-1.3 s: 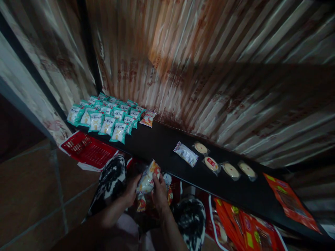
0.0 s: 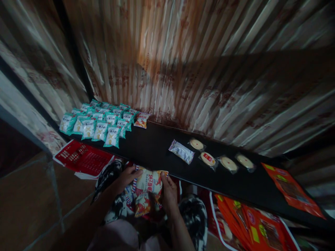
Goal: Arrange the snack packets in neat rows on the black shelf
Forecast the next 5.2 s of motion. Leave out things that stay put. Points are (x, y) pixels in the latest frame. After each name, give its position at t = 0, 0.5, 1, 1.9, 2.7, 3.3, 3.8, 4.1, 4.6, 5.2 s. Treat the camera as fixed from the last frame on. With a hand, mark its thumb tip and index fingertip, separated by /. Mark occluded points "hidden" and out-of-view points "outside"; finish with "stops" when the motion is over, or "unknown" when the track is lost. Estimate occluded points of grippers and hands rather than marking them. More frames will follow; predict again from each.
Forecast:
cream and orange snack packet with striped ends: (150, 182) (148, 169) (144, 169) (141, 169) (143, 159) (140, 157) (136, 155) (134, 153) (131, 153) (134, 147)
left hand: (142, 171)/(145, 170) (142, 169)/(141, 166) (136, 160)/(138, 161) (134, 159)/(138, 164) (134, 155)/(137, 153) (131, 152)/(136, 152) (134, 151)/(135, 151) (133, 150)/(134, 150) (128, 148)/(131, 148) (127, 146)/(129, 144)
right hand: (162, 173)/(158, 174) (163, 176)/(156, 173) (147, 186)/(149, 179) (142, 166)/(141, 164) (143, 159)/(145, 157) (145, 157)/(146, 154) (137, 160)/(140, 154) (134, 162)/(135, 154) (133, 164)/(136, 156) (130, 159)/(138, 151)

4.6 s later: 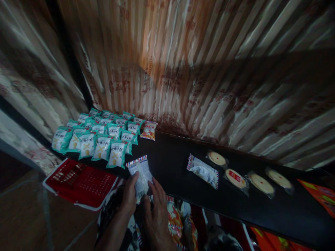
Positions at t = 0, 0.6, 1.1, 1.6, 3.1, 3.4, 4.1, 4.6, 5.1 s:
cream and orange snack packet with striped ends: (141, 178) (144, 170) (149, 172) (152, 171) (150, 146) (150, 140) (149, 136) stops
left hand: (137, 172)/(140, 170) (137, 171)/(138, 166) (140, 176)/(141, 168) (144, 179)/(144, 169) (143, 158)/(142, 150) (145, 154)/(144, 146) (144, 150)/(145, 141) stops
right hand: (147, 197)/(149, 183) (142, 190)/(149, 175) (145, 184)/(150, 173) (150, 180)/(150, 177) (152, 155)/(154, 151) (152, 148)/(153, 145) (150, 142)/(151, 140) stops

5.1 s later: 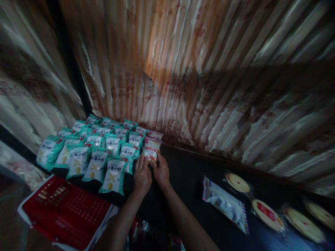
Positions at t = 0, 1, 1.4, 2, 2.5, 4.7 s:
left hand: (147, 169)/(148, 156) (148, 180)/(151, 170) (159, 238)/(162, 218) outside outside outside
right hand: (155, 160)/(157, 152) (175, 212)/(169, 200) outside/(177, 244) outside outside outside

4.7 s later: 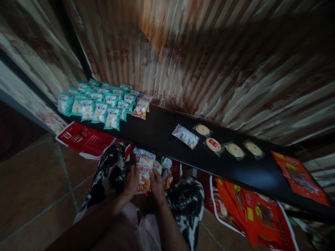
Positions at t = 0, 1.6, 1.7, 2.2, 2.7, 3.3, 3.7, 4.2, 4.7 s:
left hand: (139, 169)/(138, 167) (138, 167)/(140, 163) (138, 166)/(139, 163) (137, 165)/(140, 164) (138, 164)/(142, 165) (143, 168)/(141, 164) (141, 167)/(141, 164) stops
right hand: (150, 171)/(147, 173) (153, 171)/(148, 171) (154, 171)/(148, 170) (153, 172)/(150, 167) (154, 172)/(150, 167) (151, 174)/(147, 169) (155, 169)/(152, 165) (152, 170)/(147, 167) (151, 171)/(148, 166)

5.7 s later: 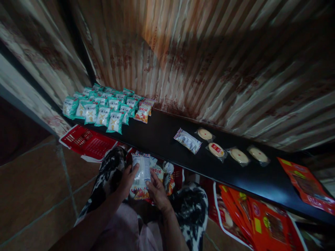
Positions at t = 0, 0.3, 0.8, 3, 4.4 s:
cream and orange snack packet with striped ends: (141, 172) (138, 170) (142, 169) (141, 160) (142, 131)
left hand: (139, 164)/(140, 165) (139, 163)/(137, 163) (145, 170)/(140, 164) (134, 158)/(135, 157) (135, 135)/(134, 131)
right hand: (148, 182)/(148, 170) (145, 180)/(150, 168) (144, 181)/(148, 170) (141, 166)/(140, 163) (143, 136)/(143, 137)

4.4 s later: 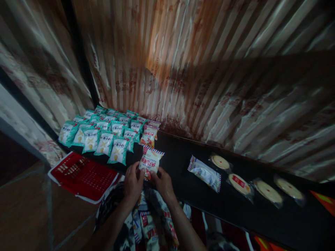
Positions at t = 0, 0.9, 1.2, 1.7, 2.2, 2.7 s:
cream and orange snack packet with striped ends: (150, 163) (148, 148) (148, 144) (147, 141) stops
left hand: (142, 169)/(140, 163) (142, 161)/(140, 151) (144, 157)/(141, 146) stops
right hand: (152, 170)/(151, 170) (150, 157)/(151, 151) (150, 153)/(151, 147) (150, 151)/(151, 144) stops

